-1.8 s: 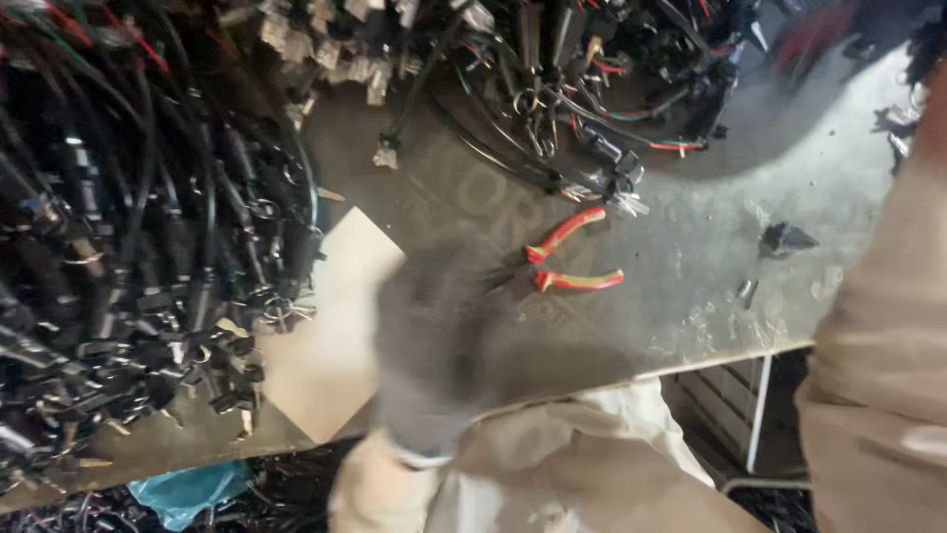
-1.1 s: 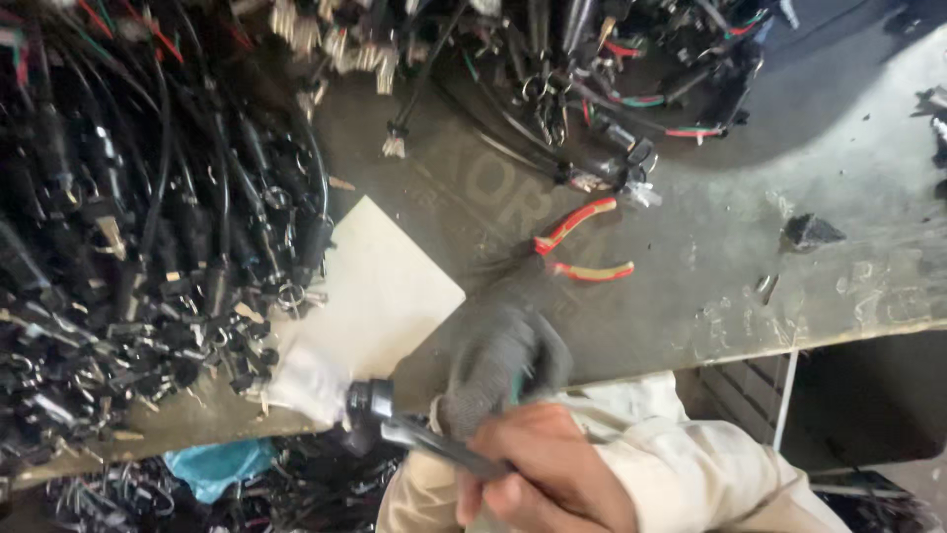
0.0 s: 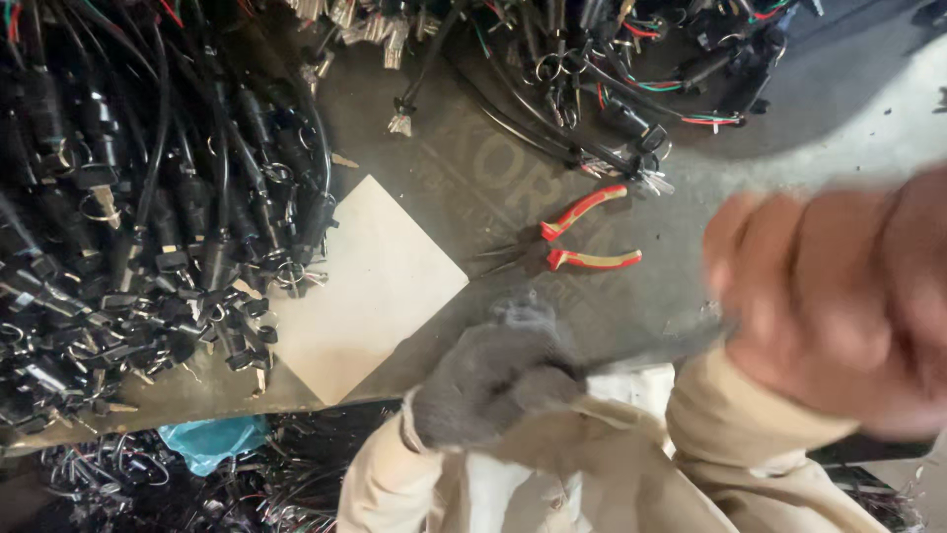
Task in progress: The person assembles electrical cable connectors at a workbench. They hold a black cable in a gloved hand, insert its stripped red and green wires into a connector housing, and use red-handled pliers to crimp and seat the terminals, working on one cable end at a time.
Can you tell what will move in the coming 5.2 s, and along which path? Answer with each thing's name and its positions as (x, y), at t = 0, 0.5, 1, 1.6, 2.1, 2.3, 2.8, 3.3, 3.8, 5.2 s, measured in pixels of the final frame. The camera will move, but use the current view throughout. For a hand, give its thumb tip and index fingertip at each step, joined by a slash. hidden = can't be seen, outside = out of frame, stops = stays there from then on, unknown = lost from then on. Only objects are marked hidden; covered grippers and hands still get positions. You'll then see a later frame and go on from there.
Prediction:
red and yellow handled pliers: (550, 246) (550, 246) (550, 246) (550, 246) (550, 246) (550, 246) (595, 244) (555, 316) (532, 307) (544, 318)
black ignition switch cable: (651, 355) (405, 325) (381, 327) (385, 298) (371, 287) (399, 224) (471, 185) (550, 216) (492, 215) (554, 233)
left hand: (569, 397)/(570, 390) (488, 305)/(469, 269) (517, 331)/(467, 254) (531, 340)/(528, 285) (508, 334)/(515, 313) (482, 306)/(485, 263) (483, 334)/(477, 286) (527, 381)/(503, 307) (516, 348)/(458, 279) (526, 398)/(505, 300)
right hand: (923, 269)/(862, 323) (515, 327)/(503, 267) (535, 321)/(521, 280) (518, 325)/(496, 318) (517, 337)/(491, 308) (518, 314)/(527, 254) (568, 279)/(585, 242) (532, 307)/(532, 270) (537, 324)/(534, 282) (525, 322)/(514, 284)

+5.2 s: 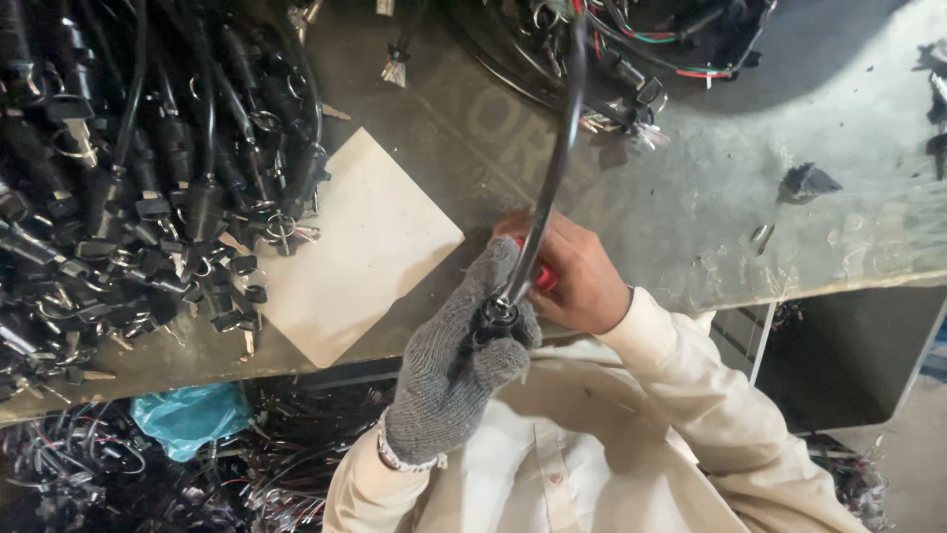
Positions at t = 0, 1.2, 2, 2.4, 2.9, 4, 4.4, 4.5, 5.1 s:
red and yellow handled pliers: (539, 275) (530, 211) stops
black ignition switch cable: hidden outside (529, 277) (451, 356) (595, 309) (364, 267) (365, 276) (367, 252) (484, 181)
left hand: (523, 349)/(501, 256) (432, 251)/(378, 192) (496, 326)/(499, 290) (418, 305)/(468, 286) (566, 344)/(576, 318) (512, 274)/(485, 239) (510, 287)/(470, 264) (498, 282)/(459, 248) (528, 298)/(509, 253)
right hand: (518, 285)/(508, 245) outside (540, 321)/(518, 322) (497, 371)/(500, 350) (623, 306)/(570, 291) (529, 284)/(513, 237) (522, 279)/(502, 242) (519, 281)/(503, 241) (526, 289)/(500, 283)

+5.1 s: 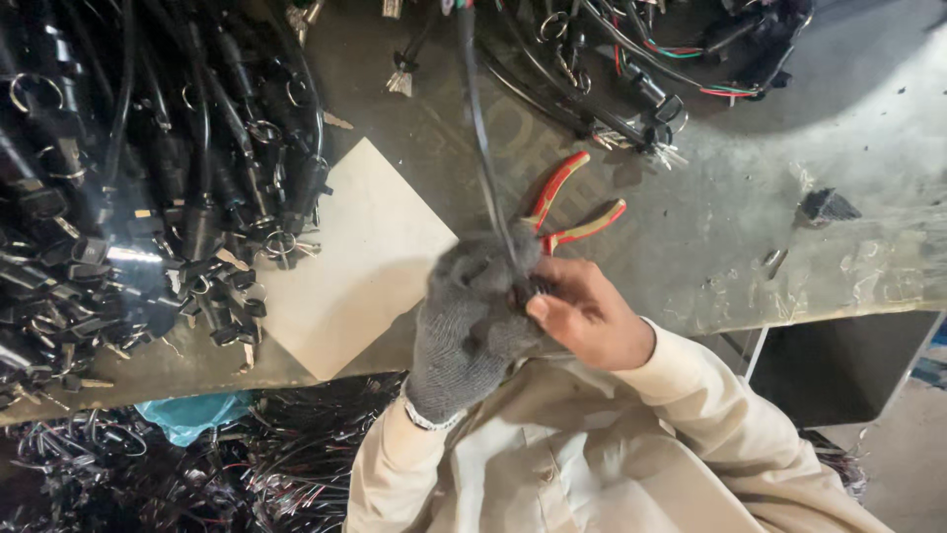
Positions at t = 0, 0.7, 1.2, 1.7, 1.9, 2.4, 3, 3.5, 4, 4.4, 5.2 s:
red and yellow handled pliers: (543, 232) (543, 232) (533, 235) (535, 266) (546, 289) (529, 292) (542, 294) (536, 305) (528, 303) (537, 242) (541, 233)
black ignition switch cable: (491, 192) (469, 177) (463, 171) (603, 270) (591, 266) (524, 206) (523, 210) (555, 255) (539, 246) (152, 206) hidden
left hand: (534, 319)/(516, 273) (499, 300)/(507, 278) (458, 292)/(441, 234) (512, 337)/(484, 261) (521, 348)/(496, 264) (505, 333)/(450, 259) (488, 316)/(455, 264) (508, 360)/(494, 276) (495, 343)/(466, 260) (275, 276)/(141, 221) (527, 280)/(478, 218)
right hand: (531, 304)/(504, 294) (525, 314)/(496, 275) (529, 273)/(538, 197) (520, 280)/(527, 250) (502, 294)/(544, 270) (524, 310)/(524, 262) (537, 304)/(552, 279) (524, 324)/(519, 278) (517, 315)/(520, 277) (511, 269)/(542, 195) (664, 319)/(687, 301)

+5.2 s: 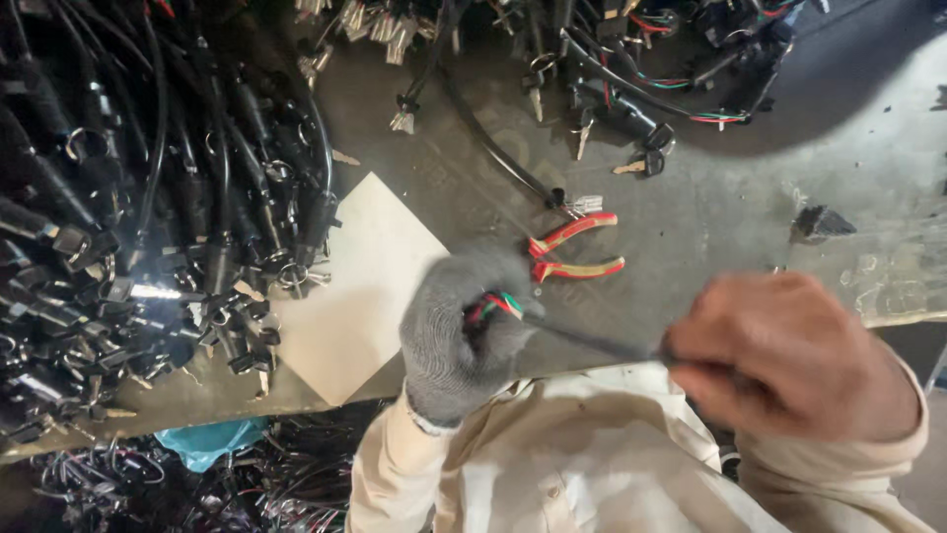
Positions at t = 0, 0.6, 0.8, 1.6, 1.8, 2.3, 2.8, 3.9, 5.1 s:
red and yellow handled pliers: (540, 259) (540, 259) (540, 259) (540, 259) (540, 259) (540, 259) (540, 259) (540, 259) (630, 260)
black ignition switch cable: (592, 342) (462, 345) (485, 478) (680, 356) (640, 361) (435, 246) (402, 317) (410, 317) (526, 208)
left hand: (528, 303)/(479, 246) (451, 304)/(464, 280) (483, 315)/(505, 295) (654, 384)/(612, 330) (626, 376)/(595, 334) (473, 311)/(492, 287) (499, 328)/(483, 298) (527, 359)/(530, 320) (507, 364)/(501, 302)
right hand: (662, 340)/(683, 321) (529, 404)/(506, 415) (518, 476)/(487, 441) outside/(869, 373) outside/(897, 375) (525, 333)/(503, 251) (547, 327)/(528, 283) (519, 351)/(533, 364) (569, 292)/(563, 248)

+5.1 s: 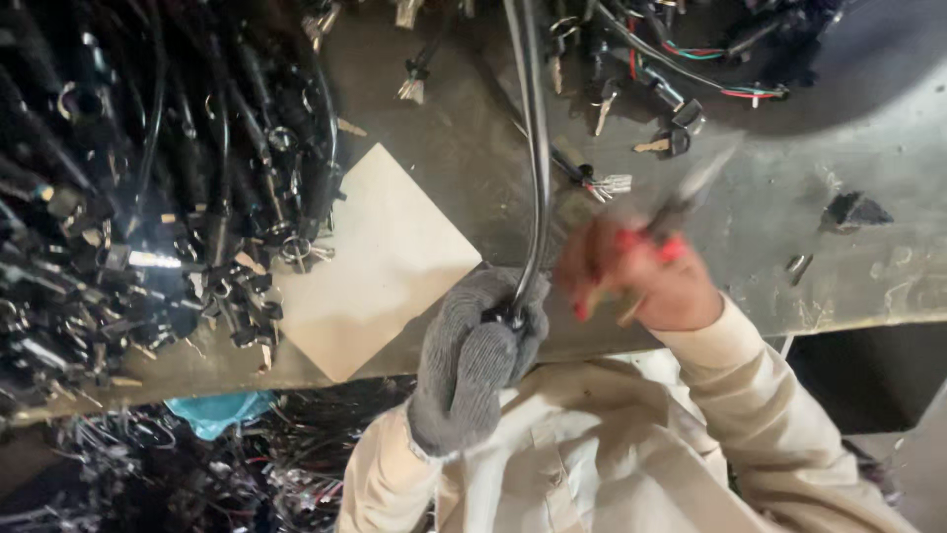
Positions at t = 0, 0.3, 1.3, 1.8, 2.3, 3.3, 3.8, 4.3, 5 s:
red and yellow handled pliers: (648, 243) (558, 296) (561, 301) (557, 310) (567, 305) (568, 207) stops
black ignition switch cable: (540, 185) (555, 202) (560, 196) (577, 195) (587, 215) outside stops
left hand: (515, 346)/(510, 282) (538, 364)/(513, 288) (525, 331)/(472, 282) (525, 330)/(483, 266) (538, 382)/(514, 291) (509, 212)/(477, 135) (542, 234)/(542, 190) (598, 255)/(552, 170) (580, 251)/(601, 229)
right hand: (582, 274)/(577, 228) (542, 293)/(541, 257) (558, 309)/(570, 282) (548, 325)/(560, 290) (530, 318)/(533, 278) outside unknown

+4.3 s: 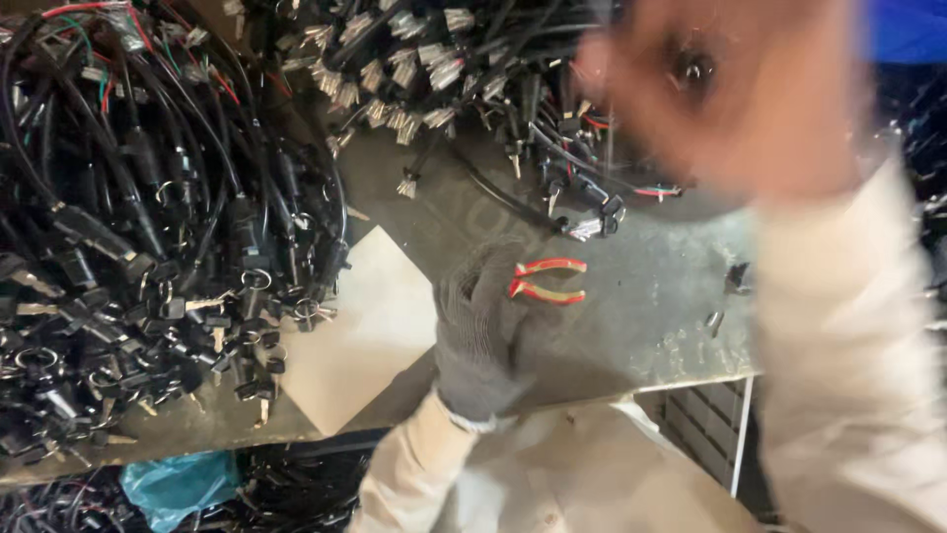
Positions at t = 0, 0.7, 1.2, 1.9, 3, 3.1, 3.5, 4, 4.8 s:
black ignition switch cable: hidden (506, 329) (479, 236) (469, 223) (456, 241) (460, 240) (514, 297) (475, 415) (526, 311)
left hand: (551, 314)/(513, 250) (539, 313)/(556, 297) (436, 277)/(479, 266) (479, 295)/(511, 296) (478, 279)/(501, 298) (475, 282)/(497, 299) (520, 342)/(532, 363) (519, 308)/(539, 328) (528, 333)/(549, 335)

